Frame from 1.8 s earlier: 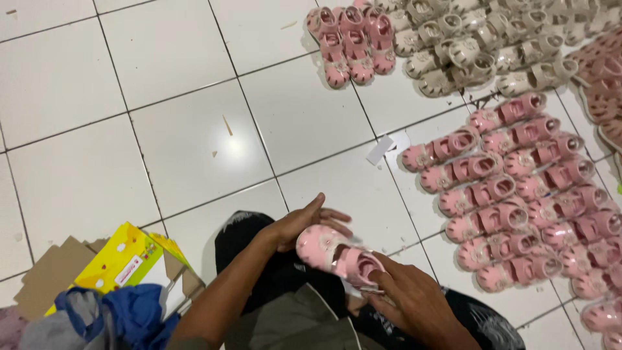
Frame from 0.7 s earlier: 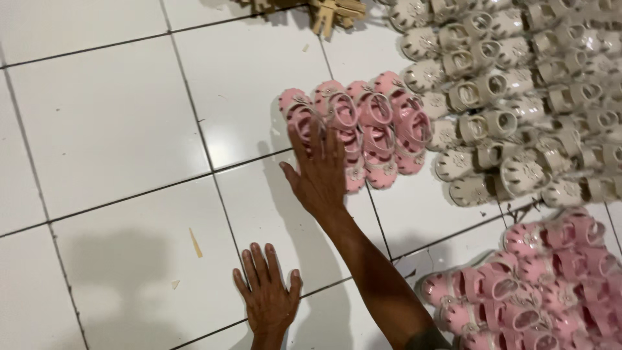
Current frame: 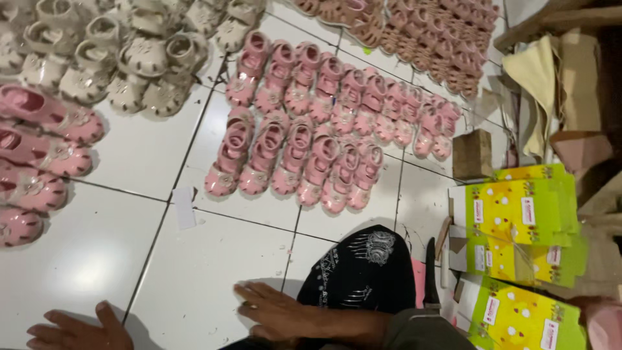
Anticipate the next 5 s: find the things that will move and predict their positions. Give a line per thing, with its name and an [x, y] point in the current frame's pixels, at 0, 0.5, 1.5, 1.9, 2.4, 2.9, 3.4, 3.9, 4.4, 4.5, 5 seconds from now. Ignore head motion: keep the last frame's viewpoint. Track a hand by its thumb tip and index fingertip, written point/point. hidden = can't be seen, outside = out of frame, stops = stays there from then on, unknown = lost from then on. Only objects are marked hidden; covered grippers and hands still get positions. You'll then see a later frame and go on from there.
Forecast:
pink sandal with flower: [369, 163] [376, 159] [316, 230] [301, 258] [277, 266] [308, 273] [305, 280] [304, 349] [289, 342] [290, 341] [287, 347]
pink sandal with flower: [362, 189] [366, 187] [315, 303] [274, 346] [201, 296] [176, 312] outside outside stops
left hand: [101, 295]/[39, 309] [276, 285]/[259, 270] [311, 254]/[301, 232] [256, 301]/[267, 285] [197, 296]/[205, 275] [198, 306]/[161, 295] outside outside/[296, 338] outside/[271, 344] outside/[274, 345] outside
right hand: [245, 328]/[229, 303] [370, 181]/[384, 160] [358, 266]/[351, 228] [316, 235]/[302, 227] [312, 257]/[289, 251] [338, 258]/[315, 258] [335, 258]/[311, 258] [316, 318]/[297, 290] outside outside outside

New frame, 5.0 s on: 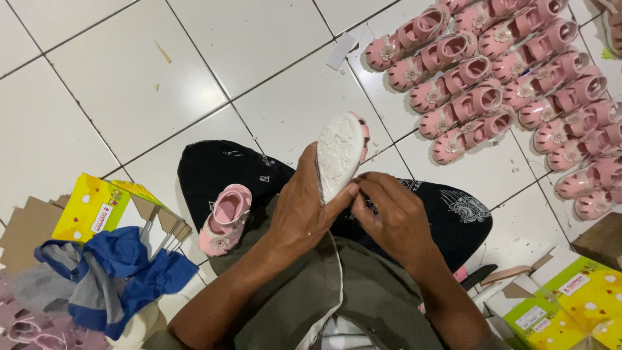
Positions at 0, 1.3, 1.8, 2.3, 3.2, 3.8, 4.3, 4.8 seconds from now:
pink sandal with flower: [342, 157] [345, 167] [332, 155] [340, 167] [327, 168] [327, 172] [326, 169] [317, 169]
left hand: [355, 187]/[322, 140] [331, 176]/[334, 156] [339, 175]/[315, 141] [334, 171]/[331, 158] [336, 197]/[309, 157] [321, 193]/[316, 162] [320, 183]/[317, 163] [304, 180]/[313, 161]
right hand: [357, 192]/[360, 178] [369, 180]/[370, 166] [346, 200]/[356, 171] [351, 196]/[361, 175] [351, 205]/[347, 198] [349, 203]/[344, 203] [347, 206]/[355, 190] [386, 181]/[394, 166]

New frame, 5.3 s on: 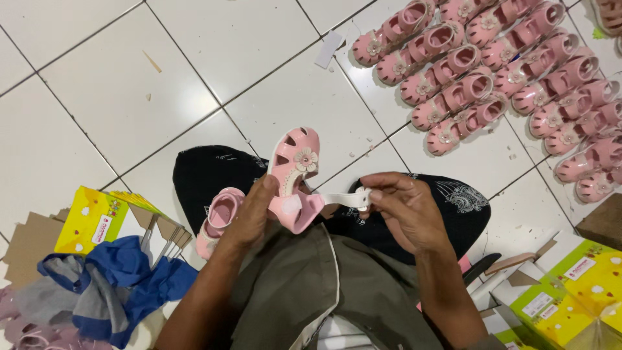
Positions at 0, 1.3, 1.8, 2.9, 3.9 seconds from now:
pink sandal with flower: [294, 179] [302, 189] [328, 193] [332, 197] [326, 174]
left hand: [270, 177]/[297, 175] [278, 190]/[304, 182] [307, 188]/[319, 184] [321, 183]/[323, 194] [291, 152]/[320, 142]
right hand: [376, 193]/[366, 184] [375, 209]/[369, 200] [369, 231]/[364, 213] [348, 228]/[337, 216] [362, 181]/[353, 170]

